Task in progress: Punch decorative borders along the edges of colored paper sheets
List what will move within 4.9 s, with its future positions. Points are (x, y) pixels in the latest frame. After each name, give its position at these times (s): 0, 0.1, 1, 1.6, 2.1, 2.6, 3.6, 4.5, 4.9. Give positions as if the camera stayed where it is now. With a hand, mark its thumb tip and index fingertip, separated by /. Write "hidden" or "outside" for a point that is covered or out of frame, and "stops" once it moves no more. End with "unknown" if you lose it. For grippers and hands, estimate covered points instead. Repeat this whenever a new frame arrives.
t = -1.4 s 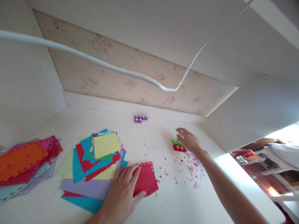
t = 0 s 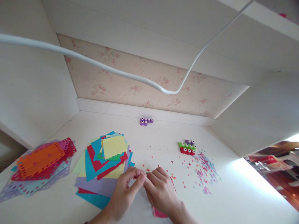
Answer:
red paper sheet: (160, 210) (160, 211) (160, 208) (162, 197) (161, 197) (157, 189) (151, 180) (149, 175) (151, 181)
purple craft punch: (146, 123) (146, 123) (146, 123) (146, 123) (145, 124) (151, 141) (166, 171) stops
right hand: (147, 182)/(139, 179) (147, 183)/(139, 178) (144, 183)/(138, 172) (149, 134)/(146, 129) (145, 127)/(144, 123) (151, 136)/(152, 143) (168, 166)/(163, 169) (168, 164)/(164, 170) (169, 164)/(163, 167)

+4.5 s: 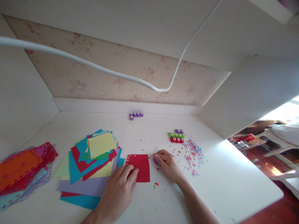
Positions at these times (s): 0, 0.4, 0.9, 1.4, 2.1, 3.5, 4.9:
red paper sheet: (138, 168) (140, 174) (139, 175) (140, 181) (139, 180) (137, 178) (136, 177)
purple craft punch: (156, 161) (156, 160) (154, 161) (153, 161) (152, 163) (149, 164) (149, 166)
left hand: (134, 178)/(140, 170) (137, 177)/(138, 173) (134, 176)/(136, 160) (135, 170)/(135, 161) (134, 168)/(133, 160) (132, 166)/(130, 159) (132, 166)/(130, 160)
right hand: (156, 155)/(154, 161) (157, 155)/(153, 158) (157, 156)/(153, 159) (156, 156)/(152, 156) (155, 157)/(151, 159) (153, 160)/(148, 159) (150, 168)/(148, 163)

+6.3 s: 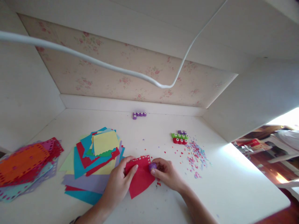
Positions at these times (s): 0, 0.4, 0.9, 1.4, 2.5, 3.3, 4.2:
right hand: (151, 171)/(150, 168) (151, 172)/(150, 170) (151, 168)/(152, 169) (151, 168)/(152, 170) (151, 165)/(152, 170) (152, 168)/(150, 169) (151, 171)/(151, 173)

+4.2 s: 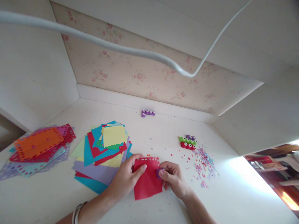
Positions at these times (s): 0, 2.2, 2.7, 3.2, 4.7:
purple craft punch: (160, 174) (178, 153) (184, 141) (185, 134) (185, 135)
right hand: (159, 171)/(158, 173) (176, 155)/(174, 148) (183, 143)/(184, 140) (185, 133)/(183, 134) (145, 120)/(145, 111)

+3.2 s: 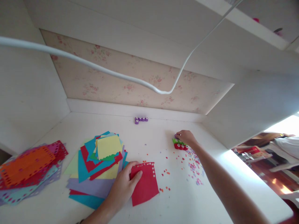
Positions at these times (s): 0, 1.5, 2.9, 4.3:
red paper sheet: (144, 184) (145, 181) (142, 163) (142, 161)
purple craft punch: (137, 122) (137, 122) (156, 161) (156, 162)
right hand: (177, 135)/(176, 136) (139, 127)/(138, 119) (159, 161)/(154, 155) (158, 160)/(154, 158)

